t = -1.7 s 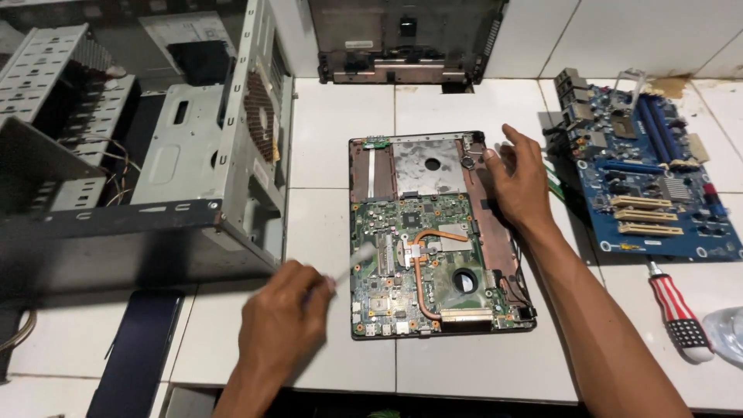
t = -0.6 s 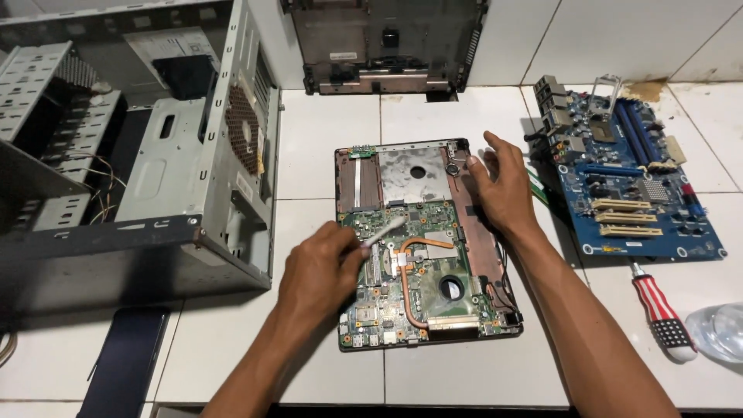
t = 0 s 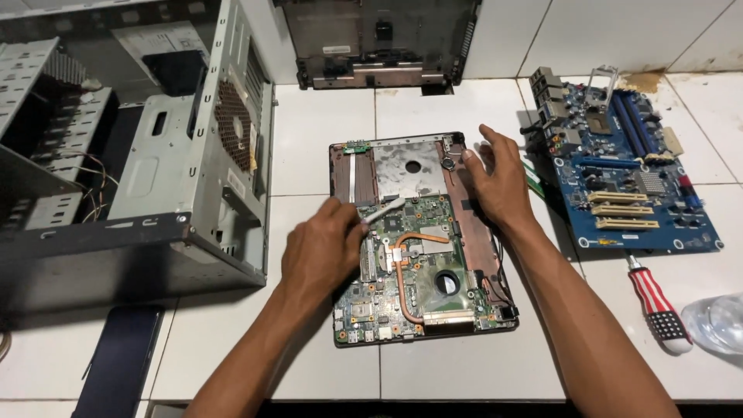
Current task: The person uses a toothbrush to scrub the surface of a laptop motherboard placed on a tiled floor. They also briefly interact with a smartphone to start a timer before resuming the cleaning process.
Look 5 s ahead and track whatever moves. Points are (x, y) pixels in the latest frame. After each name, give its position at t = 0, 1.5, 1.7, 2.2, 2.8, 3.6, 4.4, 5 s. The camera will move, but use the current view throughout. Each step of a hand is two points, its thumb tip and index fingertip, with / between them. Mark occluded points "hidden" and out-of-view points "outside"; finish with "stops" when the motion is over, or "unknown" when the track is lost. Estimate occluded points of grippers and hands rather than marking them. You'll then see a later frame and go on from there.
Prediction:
white and purple toothbrush: (369, 219) (316, 290) (309, 299) (329, 306) (304, 328) (311, 354) (355, 310) (362, 270)
left hand: (364, 241)/(360, 239) (308, 310)/(305, 313) (302, 320)/(299, 319) (318, 317)/(315, 311) (296, 340)/(294, 331) (294, 358)/(291, 357) (341, 313)/(338, 318) (356, 299)/(363, 289)
right hand: (466, 154)/(482, 128) (465, 155)/(480, 129) (464, 155)/(479, 128) (464, 156)/(479, 129) (463, 157)/(478, 131) (464, 159)/(479, 132) (465, 158)/(480, 132) (419, 244)/(414, 219)

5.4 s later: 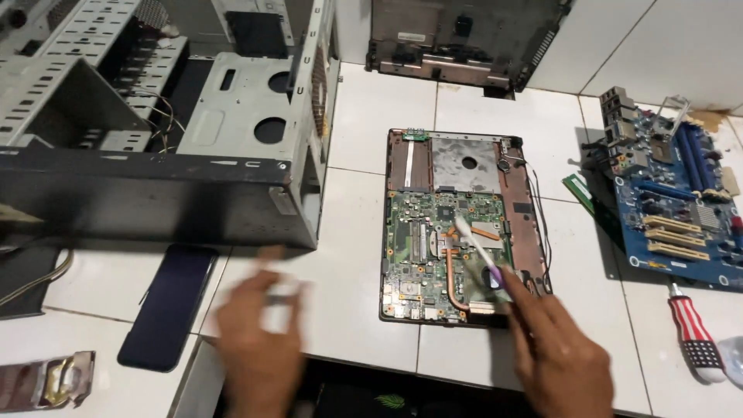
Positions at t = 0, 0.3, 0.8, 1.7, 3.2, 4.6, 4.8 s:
white and purple toothbrush: (485, 258) (487, 299) (485, 320) (492, 314) (496, 307) (489, 296) (490, 295)
left hand: (300, 289)/(279, 277) (210, 291)/(144, 275) (230, 296)/(128, 267) (198, 314)/(127, 286) (131, 328)/(117, 291) (170, 309)/(135, 278) (160, 314)/(129, 278)
right hand: (508, 309)/(505, 267) (524, 338)/(508, 293) (515, 362)/(501, 325) (524, 355)/(509, 313) (523, 346)/(514, 307) (513, 335)/(509, 300) (513, 333)/(508, 298)

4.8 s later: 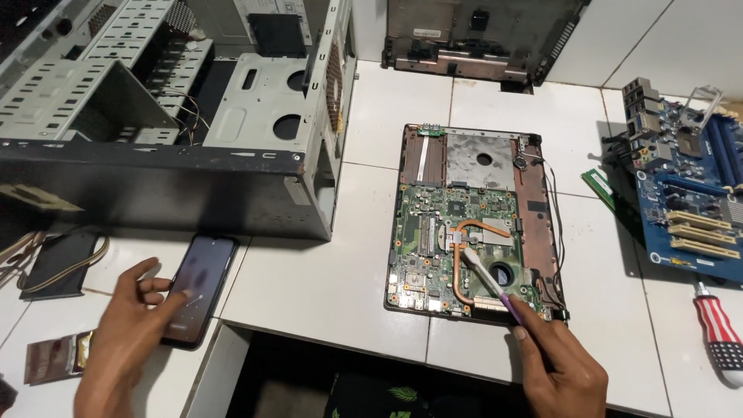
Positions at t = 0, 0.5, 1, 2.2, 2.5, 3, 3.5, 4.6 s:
white and purple toothbrush: (498, 291) (499, 291) (499, 291) (473, 305) (471, 305) (479, 297) stops
left hand: (185, 296)/(159, 263) (186, 292)/(162, 265) (190, 295)/(165, 265) (164, 306)/(157, 269) (180, 295)/(162, 264) (168, 291)/(135, 262) (160, 294)/(139, 263) (172, 286)/(144, 255)
right hand: (520, 330)/(516, 295) (519, 331)/(517, 295) (520, 331)/(518, 296) (504, 342)/(490, 299) (500, 340)/(490, 300) (507, 339)/(497, 302) stops

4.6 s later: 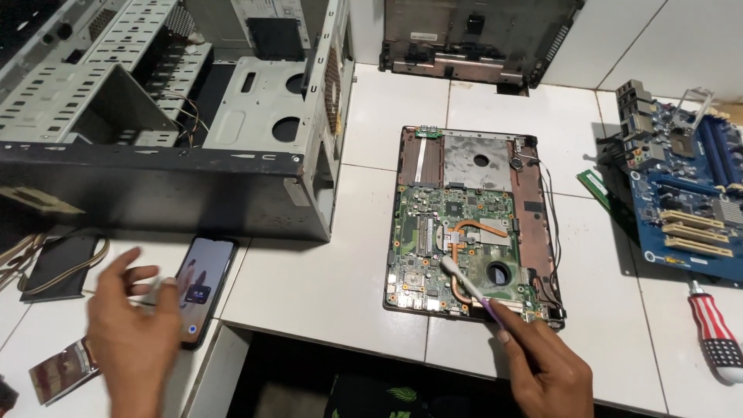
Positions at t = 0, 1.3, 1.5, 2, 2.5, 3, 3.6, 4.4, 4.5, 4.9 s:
white and purple toothbrush: (478, 295) (476, 293) (480, 292) (477, 292) (470, 294) (477, 296) (451, 251) (456, 249) (462, 243) (464, 282)
left hand: (175, 286)/(147, 254) (190, 277)/(168, 267) (190, 278)/(169, 268) (191, 275)/(167, 267) (183, 276)/(155, 261) (440, 310)/(397, 237) (443, 312)/(405, 239) stops
right hand: (504, 336)/(496, 301) (502, 332)/(497, 295) (502, 330)/(496, 293) (499, 329)/(491, 292) (495, 332)/(485, 292) (498, 346)/(485, 297) (455, 303)/(453, 262) (488, 310)/(465, 257) (510, 301)/(478, 246) (519, 320)/(480, 278)

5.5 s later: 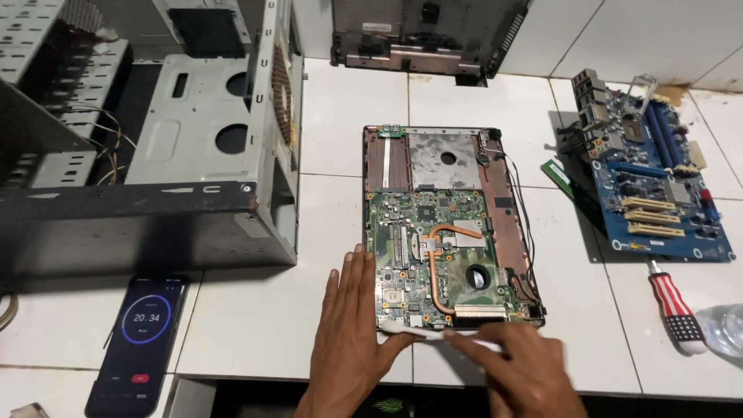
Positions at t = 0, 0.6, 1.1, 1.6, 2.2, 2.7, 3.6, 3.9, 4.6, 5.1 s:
white and purple toothbrush: (439, 334) (470, 344) (544, 354) (510, 349) (517, 345) (532, 326) (484, 378) (499, 376) (434, 347) (412, 325)
left hand: (421, 332)/(372, 255) (414, 332)/(380, 260) (409, 332)/(388, 266) (446, 331)/(480, 298) (451, 331)/(479, 299) (448, 331)/(478, 299) (451, 333)/(482, 301) (450, 333)/(482, 301) (420, 330)/(377, 263) (409, 328)/(370, 266)
right hand: (505, 371)/(454, 331) (523, 383)/(484, 347) (581, 391)/(548, 353) (558, 376)/(527, 350) (562, 373)/(534, 345) (579, 368)/(557, 336) outside/(483, 387) (499, 416)/(498, 385) (449, 387)/(439, 355) (421, 367)/(414, 348)

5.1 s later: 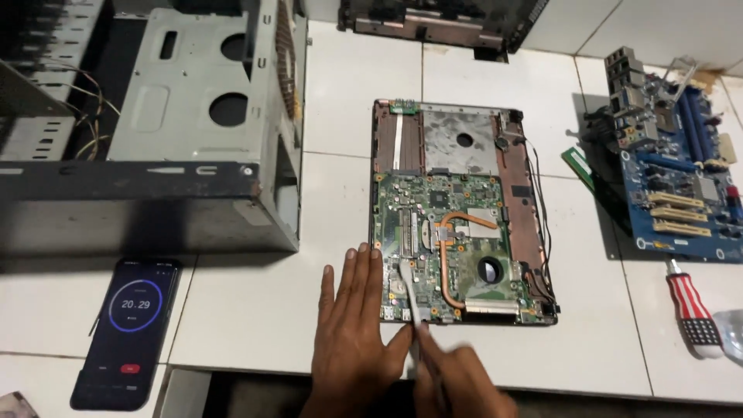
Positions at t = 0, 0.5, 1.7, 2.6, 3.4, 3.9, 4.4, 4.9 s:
white and purple toothbrush: (416, 313) (394, 329) (562, 320) (519, 337) (470, 295) (446, 237) (448, 241) (486, 188)
open laptop base with green motherboard: (460, 211) (460, 211) (439, 251) (454, 212) stops
left hand: (415, 319)/(376, 254) (418, 316)/(363, 254) (509, 407)/(474, 348) (439, 303)/(423, 247) (434, 294)/(416, 239) (425, 289)/(411, 236) stops
right hand: (423, 356)/(418, 337) (401, 371)/(402, 344) (539, 333)/(563, 307) (542, 379)/(535, 336) (485, 341)/(471, 308) (451, 285)/(449, 252) (455, 274)/(451, 242) (494, 200)/(488, 185)

